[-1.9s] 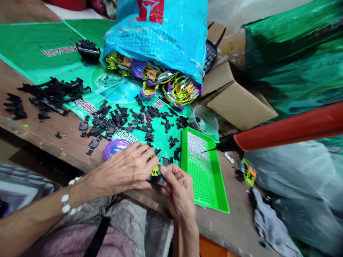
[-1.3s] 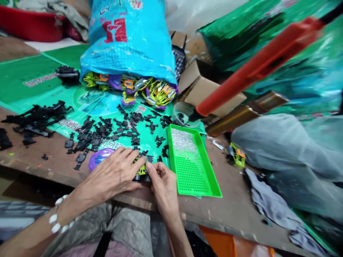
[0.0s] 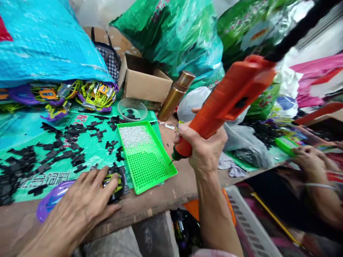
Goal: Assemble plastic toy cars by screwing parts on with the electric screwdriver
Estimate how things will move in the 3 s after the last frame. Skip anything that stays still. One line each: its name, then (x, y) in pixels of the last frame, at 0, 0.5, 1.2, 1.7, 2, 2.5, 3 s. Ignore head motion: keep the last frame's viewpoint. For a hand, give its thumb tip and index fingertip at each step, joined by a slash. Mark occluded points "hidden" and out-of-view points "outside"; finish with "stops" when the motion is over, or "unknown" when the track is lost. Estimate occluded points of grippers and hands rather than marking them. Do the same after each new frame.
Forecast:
orange electric screwdriver: (224, 104) (214, 114) (194, 118) (163, 125) (125, 120) (131, 124) (127, 127)
purple and lime toy car: (83, 194) (81, 194) (86, 194) (94, 192) stops
left hand: (112, 193)/(115, 179) (114, 197)/(114, 178) (112, 200)/(116, 179) (117, 203)/(115, 174) stops
right hand: (180, 124)/(193, 120) (176, 131)/(188, 129) unknown

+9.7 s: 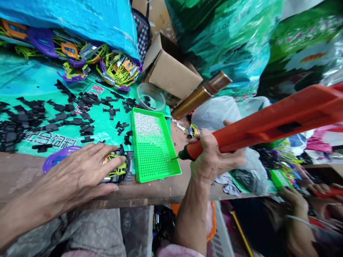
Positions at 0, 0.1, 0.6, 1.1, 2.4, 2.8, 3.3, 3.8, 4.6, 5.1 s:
orange electric screwdriver: (268, 124) (278, 124) (205, 121) (194, 127) hidden (188, 135) hidden hidden hidden hidden
purple and lime toy car: (88, 164) (88, 165) (87, 166) (87, 166) (90, 166) (91, 167) (89, 166) (73, 173) (49, 178) (49, 178)
left hand: (112, 180)/(121, 163) (113, 181)/(121, 163) (115, 185)/(119, 159) (115, 184)/(118, 161) (118, 182)/(121, 160) (120, 183)/(121, 161) (117, 181)/(122, 160) (127, 183)/(127, 156) (124, 168)/(126, 168) (111, 165)/(115, 171)
right hand: (204, 129)/(225, 124) (213, 124)/(237, 118) (169, 113)/(180, 122) (176, 118)/(177, 125) (124, 141)/(151, 113) (142, 135)/(158, 123) (145, 129)/(178, 99) unknown

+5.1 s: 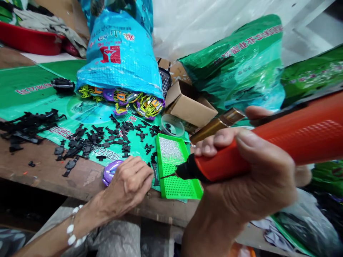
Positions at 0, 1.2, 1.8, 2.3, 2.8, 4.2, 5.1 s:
orange electric screwdriver: (281, 143) (272, 136) (273, 137) (272, 138) (252, 139) (238, 122) (195, 114)
purple and lime toy car: (126, 173) (126, 173) (126, 173) (126, 173) (131, 174) (130, 175) (34, 173)
left hand: (151, 175)/(153, 181) (153, 166)/(152, 167) (154, 167)/(155, 172) (158, 166)/(160, 171) (142, 183)/(146, 171) (141, 183)/(142, 175) (12, 151)/(54, 152)
right hand: (236, 133)/(255, 121) (235, 122)/(267, 101) (233, 123)/(268, 98) (239, 123)/(262, 92) (200, 138)/(216, 126) (173, 144)/(184, 135) (120, 159)/(129, 138)

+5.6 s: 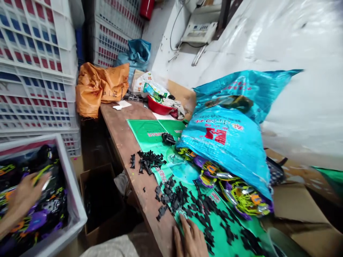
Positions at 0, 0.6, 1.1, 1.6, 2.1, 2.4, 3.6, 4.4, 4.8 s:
black toy car chassis: (168, 138) (168, 138) (170, 139) (160, 144) (181, 196) (189, 217) (203, 244) outside outside
purple and lime car body shell: (207, 178) (207, 178) (207, 178) (212, 176) (226, 216) (209, 233) outside outside outside
right hand: (176, 231)/(177, 220) (158, 194)/(160, 186) (179, 192)/(179, 183) (204, 180)/(205, 184) (261, 246)/(244, 226) outside/(221, 248) outside outside outside

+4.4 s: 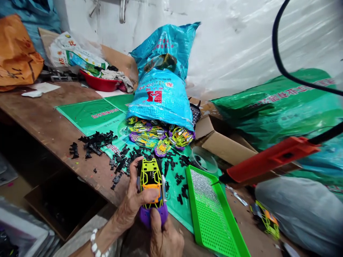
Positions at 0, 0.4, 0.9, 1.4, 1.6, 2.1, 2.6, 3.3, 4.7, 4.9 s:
black toy car chassis: (151, 191) (153, 189) (153, 183) (164, 185) (164, 190) (155, 205) (153, 221) (148, 225) (145, 232) (144, 233)
purple and lime car body shell: (152, 191) (153, 189) (149, 184) (165, 200) (164, 203) (147, 192) (151, 203) (147, 204) (142, 212) (142, 212)
left hand: (156, 188)/(141, 160) (150, 179)/(139, 160) (135, 171)/(129, 157) (151, 200)/(140, 156) (146, 205)/(172, 196) (154, 216)/(160, 191) (140, 222)/(163, 204) (140, 216)/(149, 206) unknown
right hand: (152, 218)/(149, 211) (154, 210)/(159, 209) (151, 206)/(155, 192) (170, 215)/(169, 210) (161, 214)/(166, 221) (173, 195)/(172, 182) (157, 197)/(154, 192) (152, 199)/(150, 194) (154, 206)/(156, 209) (153, 203)/(157, 208)

